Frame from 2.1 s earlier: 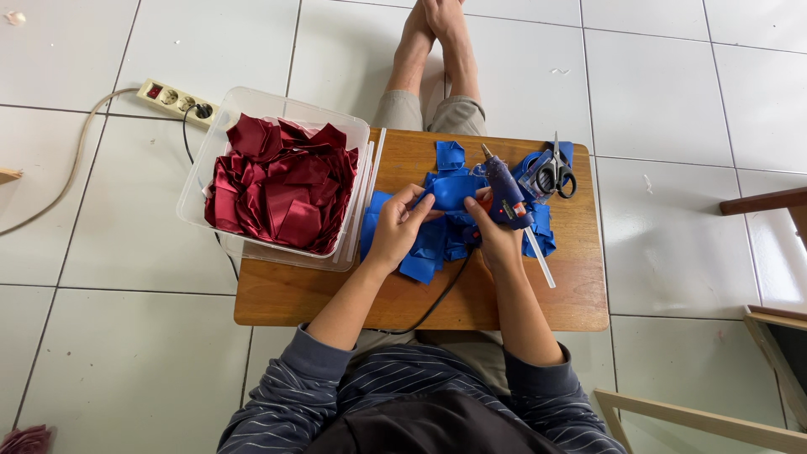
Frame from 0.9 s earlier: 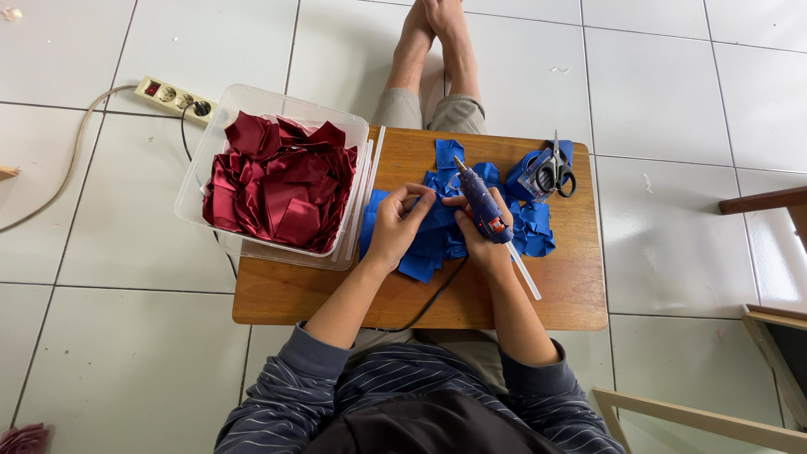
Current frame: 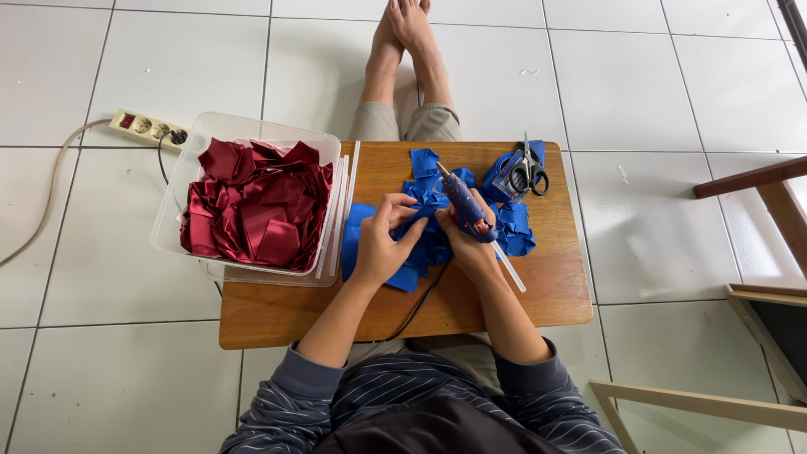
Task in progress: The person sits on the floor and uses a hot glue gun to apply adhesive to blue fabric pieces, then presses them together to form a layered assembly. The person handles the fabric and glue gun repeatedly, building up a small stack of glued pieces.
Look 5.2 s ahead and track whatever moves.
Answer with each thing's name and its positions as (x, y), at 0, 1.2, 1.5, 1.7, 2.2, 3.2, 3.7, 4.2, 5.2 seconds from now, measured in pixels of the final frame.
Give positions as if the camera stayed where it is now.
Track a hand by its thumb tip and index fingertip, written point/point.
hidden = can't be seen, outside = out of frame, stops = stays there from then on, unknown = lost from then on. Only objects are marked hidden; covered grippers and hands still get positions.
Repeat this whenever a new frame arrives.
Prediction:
dark blue hot glue gun: (465, 206) (462, 202) (466, 201) (465, 202) (465, 202) (441, 219) (449, 206) (449, 219) (449, 210)
blue satin fabric piece: (426, 219) (426, 225) (430, 226) (428, 225) (432, 228) (390, 175) (392, 175) (409, 194) (412, 195)
left hand: (425, 220)/(414, 206) (414, 214)/(423, 215) (420, 218)/(427, 218) (415, 213)/(422, 213) (424, 220)/(434, 218) (389, 201)/(391, 181) (390, 202)/(391, 183) (407, 212)/(407, 194) (410, 219)/(404, 216)
right hand: (437, 208)/(452, 214) (435, 206)/(453, 211) (440, 203)/(456, 209) (437, 204)/(455, 208) (441, 201)/(454, 208) (428, 231)/(437, 235) (425, 216)/(434, 212) (421, 219)/(436, 216) (419, 214)/(439, 213)

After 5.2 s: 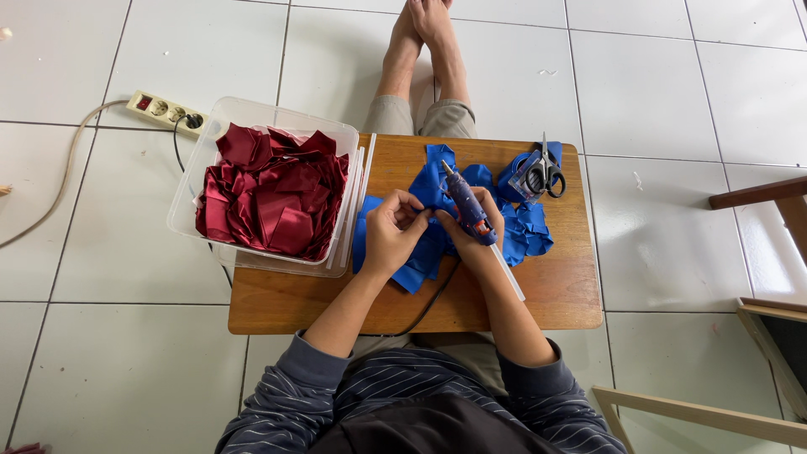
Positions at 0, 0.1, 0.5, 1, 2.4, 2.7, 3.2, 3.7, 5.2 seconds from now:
dark blue hot glue gun: (468, 206) (470, 205) (475, 202) (481, 201) (461, 208) (486, 200) (473, 209) (470, 208) (488, 202)
blue satin fabric piece: (430, 189) (431, 190) (434, 191) (437, 189) (417, 197) (436, 215) (434, 225) (434, 229) (442, 232)
left hand: (426, 213)/(420, 210) (426, 212)/(420, 211) (435, 215)/(426, 215) (432, 207)/(421, 197) (409, 192)/(412, 185) (421, 209)/(430, 200) (422, 206)/(431, 222) (430, 207)/(437, 224) (420, 209)/(429, 205)
right hand: (437, 208)/(457, 208) (435, 209)/(455, 205) (440, 206)/(461, 210) (446, 200)/(460, 207) (442, 217)/(450, 218) (450, 205)/(461, 207) (447, 208)/(460, 211) (448, 214)/(455, 215) (451, 199)/(472, 205)

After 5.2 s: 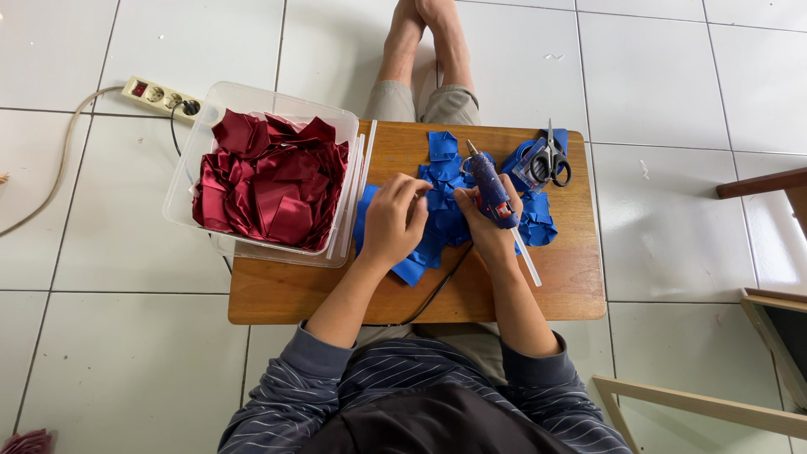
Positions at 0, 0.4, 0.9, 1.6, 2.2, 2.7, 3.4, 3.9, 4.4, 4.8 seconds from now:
dark blue hot glue gun: (492, 190) (493, 184) (485, 187) (483, 189) (482, 190) (490, 189) (484, 189) (480, 192) (472, 193) (501, 184)
blue satin fabric piece: hidden (420, 217) (424, 203) (426, 193) (423, 192) (423, 191) (418, 188) (416, 188) (418, 190) (444, 205)
left hand: (421, 197)/(431, 194) (425, 217)/(426, 216) (414, 181)/(415, 186) (423, 184)/(420, 185) (419, 183)/(419, 182) (421, 184)/(421, 183) (410, 187)/(416, 178) (409, 183)/(413, 161) (414, 184)/(419, 156) (441, 210)/(438, 178)
right hand: (454, 188)/(475, 194) (460, 185)/(479, 188) (450, 188)/(469, 192) (440, 193)/(463, 195) (448, 191)/(462, 194) (445, 200)/(465, 195) (443, 191)/(455, 193) (456, 200)/(460, 207) (448, 205)/(452, 208) (452, 190)/(472, 193)

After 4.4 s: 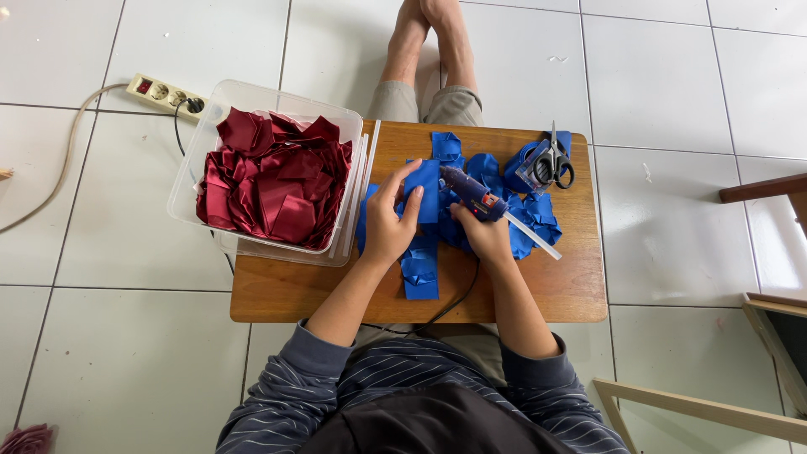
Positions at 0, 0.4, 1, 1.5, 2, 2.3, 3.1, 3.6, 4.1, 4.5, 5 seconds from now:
dark blue hot glue gun: (474, 194) (503, 185) (499, 189) (473, 201) (476, 195) (494, 188) (477, 192) (502, 185) (479, 199) stops
blue satin fabric piece: (421, 190) (446, 205) (443, 213) (436, 221) (434, 226) (443, 214) (410, 176) (441, 198) (434, 212) (426, 207) (439, 216)
left hand: (417, 184)/(422, 157) (443, 211)/(441, 178) (442, 194)/(440, 181) (426, 190)/(431, 189) (432, 201)/(431, 186) (444, 207)/(441, 199) (398, 176)/(390, 186) (438, 202)/(424, 188) (425, 188)/(431, 195) (440, 205)/(427, 190) (433, 203)/(424, 192)
right hand: (450, 205)/(455, 208) (455, 190)/(475, 193) (450, 195)/(472, 197) (444, 203)/(458, 207) (437, 206)/(454, 204) (451, 195)/(466, 197) (454, 206)/(460, 211) (460, 189)/(480, 192) (451, 204)/(464, 206) stops

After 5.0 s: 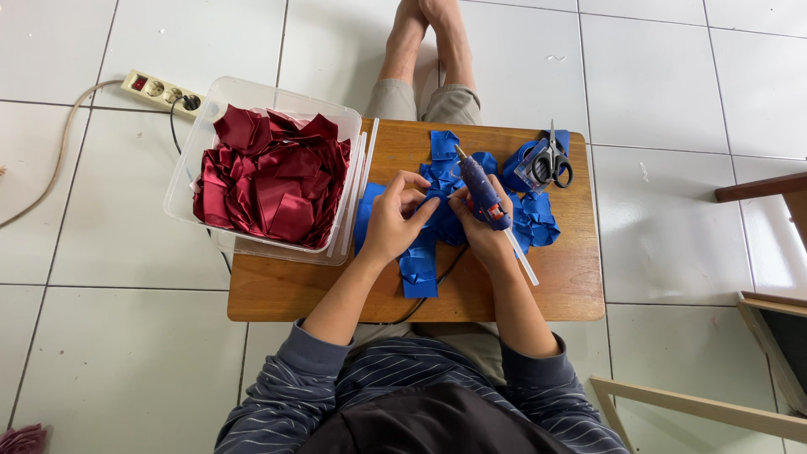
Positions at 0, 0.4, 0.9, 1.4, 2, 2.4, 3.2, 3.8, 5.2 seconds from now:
dark blue hot glue gun: (483, 193) (482, 192) (485, 194) (466, 203) (474, 201) (477, 200) stops
blue satin fabric piece: (440, 214) (446, 221) (427, 167) (419, 154) (408, 156) (430, 174) (435, 179) (440, 182) (423, 175)
left hand: (434, 201)/(425, 190) (445, 222)/(449, 208) (417, 184)/(424, 162) (410, 180)/(417, 157) (408, 180)/(409, 162) (423, 192)/(427, 178) (429, 198)/(432, 182) (443, 204)/(440, 191) (413, 181)/(410, 171)
right hand: (450, 196)/(467, 200) (456, 195)/(468, 195) (461, 195)/(470, 202) (445, 214)/(453, 220) (450, 200)/(466, 204) (440, 206)/(463, 201) (438, 203)/(459, 197) (441, 196)/(462, 189) (452, 203)/(465, 207)

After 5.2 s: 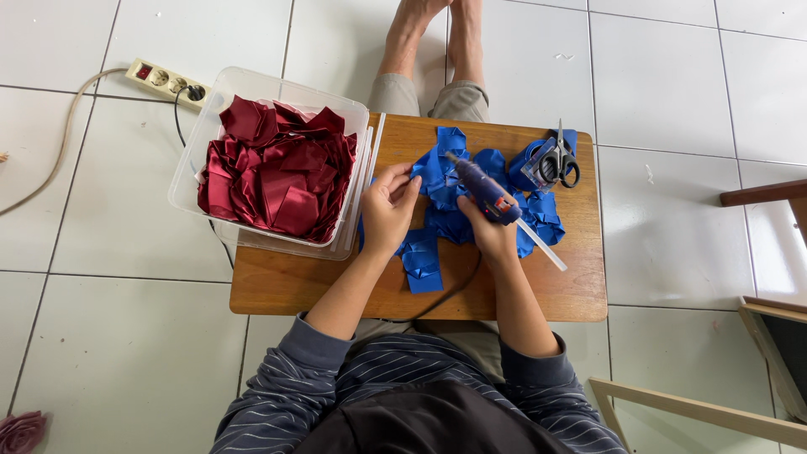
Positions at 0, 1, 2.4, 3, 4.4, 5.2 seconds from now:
dark blue hot glue gun: (485, 192) (503, 184) (495, 189) (487, 195) (521, 182) (508, 182)
blue satin fabric piece: (430, 172) (442, 188) (448, 213) (446, 220) (459, 212) hidden
blue satin fabric piece: (424, 277) (424, 277) (424, 277) (424, 277) (424, 277) (446, 223)
left hand: (420, 177)/(416, 166) (426, 192)/(432, 179) (435, 195)/(442, 211) (442, 198)/(441, 215) (444, 194)/(442, 195) (439, 187)/(438, 190)
right hand: (459, 200)/(471, 205) (463, 187)/(476, 192) (459, 195)/(474, 200) (457, 203)/(467, 203) (482, 179)/(497, 191) (468, 180)/(484, 186)

